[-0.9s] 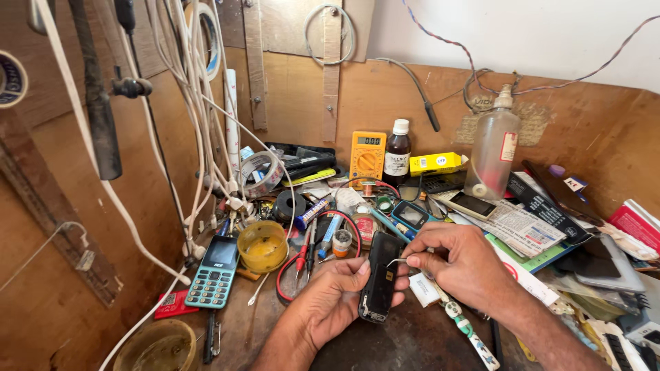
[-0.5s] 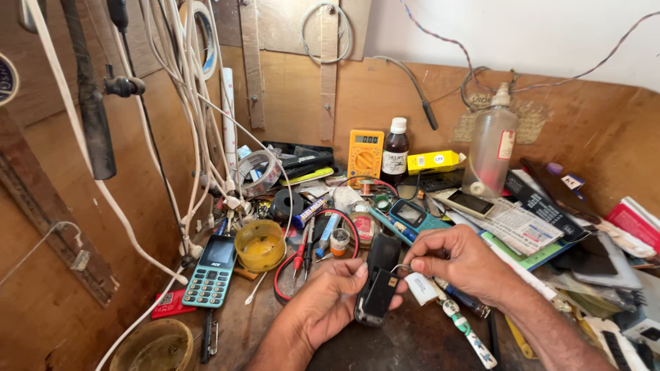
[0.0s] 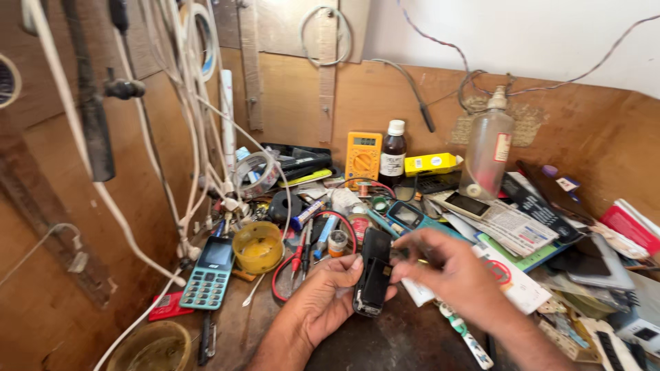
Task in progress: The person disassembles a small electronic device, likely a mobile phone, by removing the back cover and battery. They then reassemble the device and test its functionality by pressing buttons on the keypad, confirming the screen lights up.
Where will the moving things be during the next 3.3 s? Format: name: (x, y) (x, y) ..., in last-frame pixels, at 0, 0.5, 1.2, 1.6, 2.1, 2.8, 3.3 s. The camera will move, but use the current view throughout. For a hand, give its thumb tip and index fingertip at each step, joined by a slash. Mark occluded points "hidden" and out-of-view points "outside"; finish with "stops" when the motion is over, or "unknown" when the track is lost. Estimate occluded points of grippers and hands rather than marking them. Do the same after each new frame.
black mobile phone: (371, 272) (373, 274) (373, 273) (373, 274) (371, 268) (368, 283) (359, 288)
black phone battery: (375, 281) (445, 246) (467, 259) stops
curved metal tweezers: (410, 258) (472, 233) (500, 226) (460, 230) (421, 270) (422, 272) (405, 280)
left hand: (364, 259)/(382, 258) (366, 261)/(383, 259) (367, 260)/(383, 258) (369, 259)/(386, 260) (367, 257)/(381, 262) (375, 304)/(343, 232) (369, 309)/(335, 246)
right hand: (400, 272)/(399, 254) (451, 242)/(452, 231) (487, 227)/(491, 221) (453, 236)/(456, 224) (413, 252)/(413, 240) (408, 259)/(409, 250) (376, 284)/(382, 259)

